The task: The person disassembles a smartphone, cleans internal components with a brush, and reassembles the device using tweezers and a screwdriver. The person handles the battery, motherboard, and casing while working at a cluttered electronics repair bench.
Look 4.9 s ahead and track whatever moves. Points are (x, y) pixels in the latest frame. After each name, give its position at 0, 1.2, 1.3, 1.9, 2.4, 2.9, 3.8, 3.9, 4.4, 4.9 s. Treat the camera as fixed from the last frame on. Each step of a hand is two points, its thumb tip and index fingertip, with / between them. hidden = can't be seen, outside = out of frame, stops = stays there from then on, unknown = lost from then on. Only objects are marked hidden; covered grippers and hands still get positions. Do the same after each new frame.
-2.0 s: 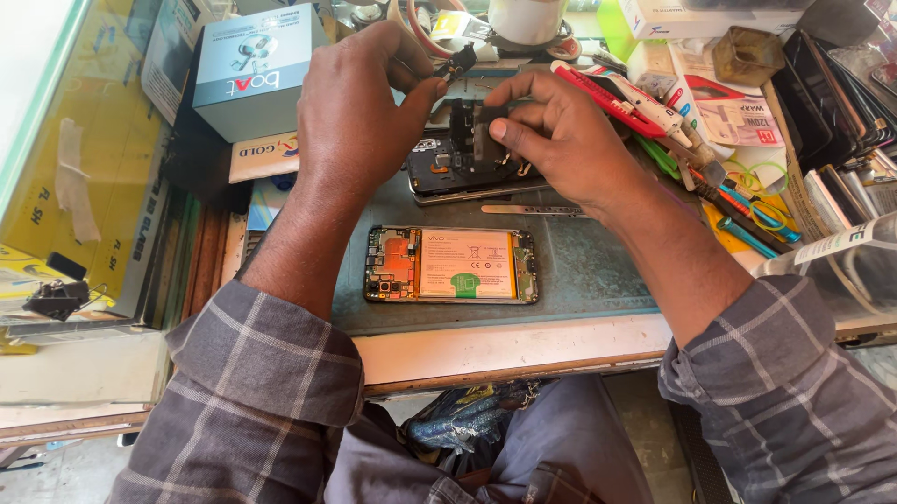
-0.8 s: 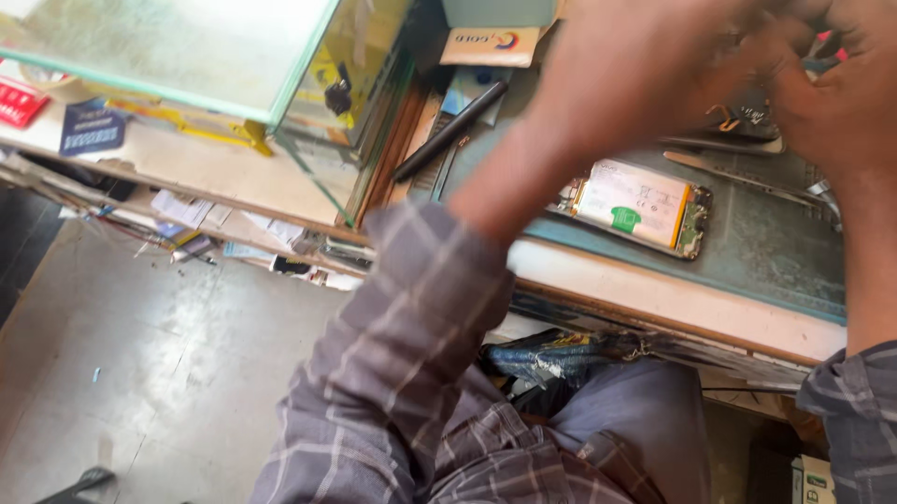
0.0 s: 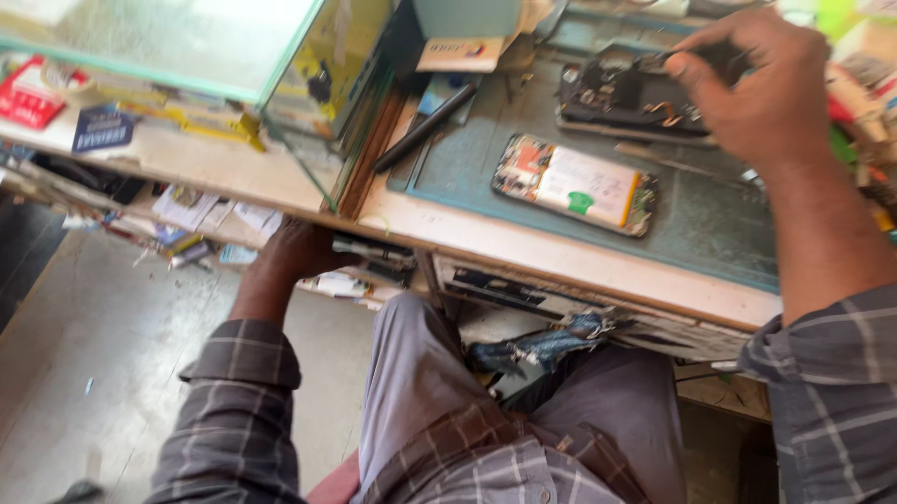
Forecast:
small black phone speaker module: (673, 62) (670, 61) (672, 60) (671, 67) (679, 58) (691, 62) (701, 61) (705, 53) (709, 43) (705, 53)
left hand: (362, 256)/(345, 217) (352, 257)/(348, 221) (352, 257)/(345, 222) (359, 290)/(345, 223) (579, 179)/(596, 119) (655, 70)/(640, 48) (672, 78)/(663, 61) (668, 78)/(658, 62) (665, 54)/(696, 34) (657, 65)/(678, 48)
right hand: (683, 65)/(689, 58) (677, 67)/(685, 61) (680, 68)/(688, 60) (678, 74)/(685, 66) (684, 66)/(694, 51) (688, 69)/(697, 53) (710, 78)/(713, 38) (711, 76)/(718, 29) (728, 61)/(742, 31) (730, 65)/(747, 52)

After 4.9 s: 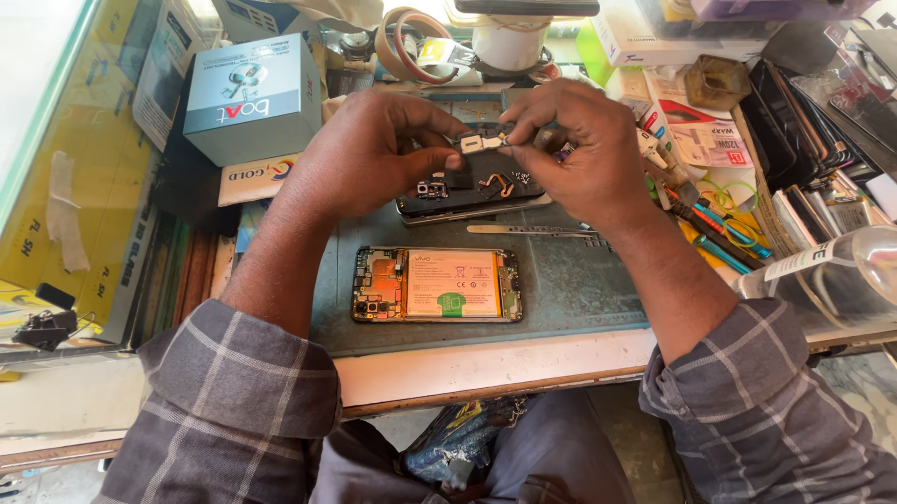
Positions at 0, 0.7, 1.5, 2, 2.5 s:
small black phone speaker module: (488, 140) (488, 142) (461, 170) (480, 190) (476, 149)
metal tweezers: (533, 231) (533, 231) (528, 230) (601, 119) (546, 129)
left hand: (451, 159)/(463, 137) (453, 170)/(463, 134) (450, 157)/(449, 153) (468, 165)/(489, 164) (464, 122)/(463, 97)
right hand: (512, 145)/(521, 136) (503, 154)/(513, 122) (538, 242)/(537, 225) (603, 115)/(611, 105) (505, 152)/(522, 122)

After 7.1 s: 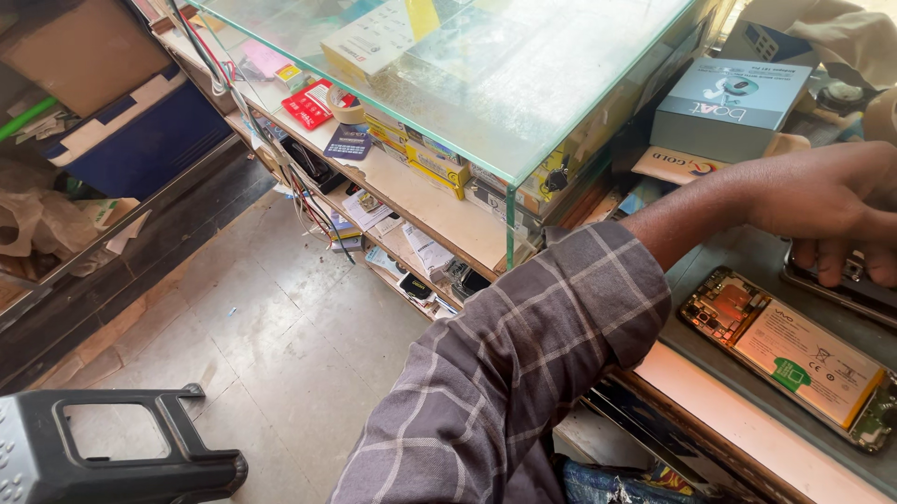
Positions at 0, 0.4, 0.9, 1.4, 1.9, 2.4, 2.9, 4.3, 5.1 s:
left hand: outside/(896, 262) (874, 212)/(851, 236) (896, 204)/(878, 225) outside/(876, 228) outside/(868, 231) (896, 208)/(869, 233) (895, 204)/(867, 229) stops
right hand: (820, 176)/(850, 171) outside outside outside outside outside outside outside outside

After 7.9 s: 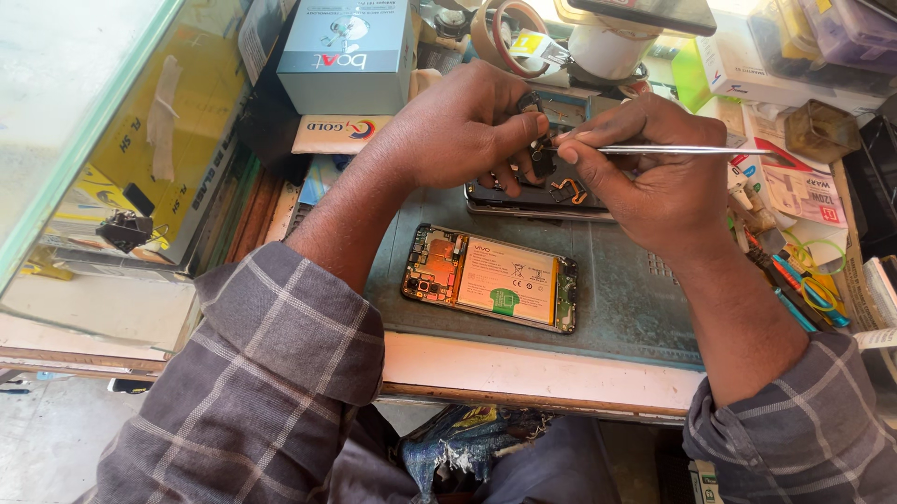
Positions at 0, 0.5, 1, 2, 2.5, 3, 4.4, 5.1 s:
small black phone speaker module: (541, 143) (542, 147) (542, 151) (541, 135) (542, 136) (540, 130) (544, 135) (516, 233)
metal tweezers: (662, 150) (655, 141) (647, 148) (662, 136) (663, 141) (664, 140) (660, 146) (680, 126)
left hand: (543, 120)/(531, 141) (547, 127)/(529, 151) (545, 138)/(531, 156) (536, 133)/(537, 137) (538, 133)/(537, 142) (537, 128)/(539, 131) (538, 129)/(536, 142) (512, 235)/(499, 241)
right hand: (569, 150)/(588, 144) (566, 147)/(585, 145) (561, 153)/(585, 151) (570, 146)/(590, 145) (568, 147)/(588, 149) (570, 144)/(590, 146) (570, 150)/(587, 145) (600, 153)/(606, 162)

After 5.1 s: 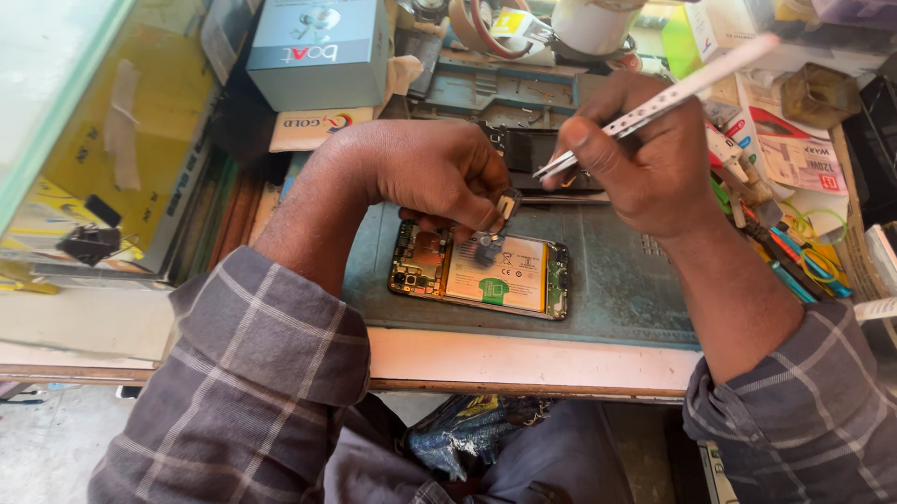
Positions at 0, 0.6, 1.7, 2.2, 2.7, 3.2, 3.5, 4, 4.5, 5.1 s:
small black phone speaker module: (496, 227) (484, 241) (494, 251) (489, 252) (492, 251) stops
metal tweezers: (656, 106) (592, 197) (549, 169) (536, 182) stops
left hand: (492, 229)/(480, 235) (476, 245)/(464, 229) (476, 246)/(471, 218) (467, 247)/(458, 225) stops
right hand: (574, 140)/(583, 149) (535, 238)/(521, 227) (504, 224)/(512, 215) (496, 235)/(501, 222) (496, 237)/(499, 225) (499, 227)/(501, 220) stops

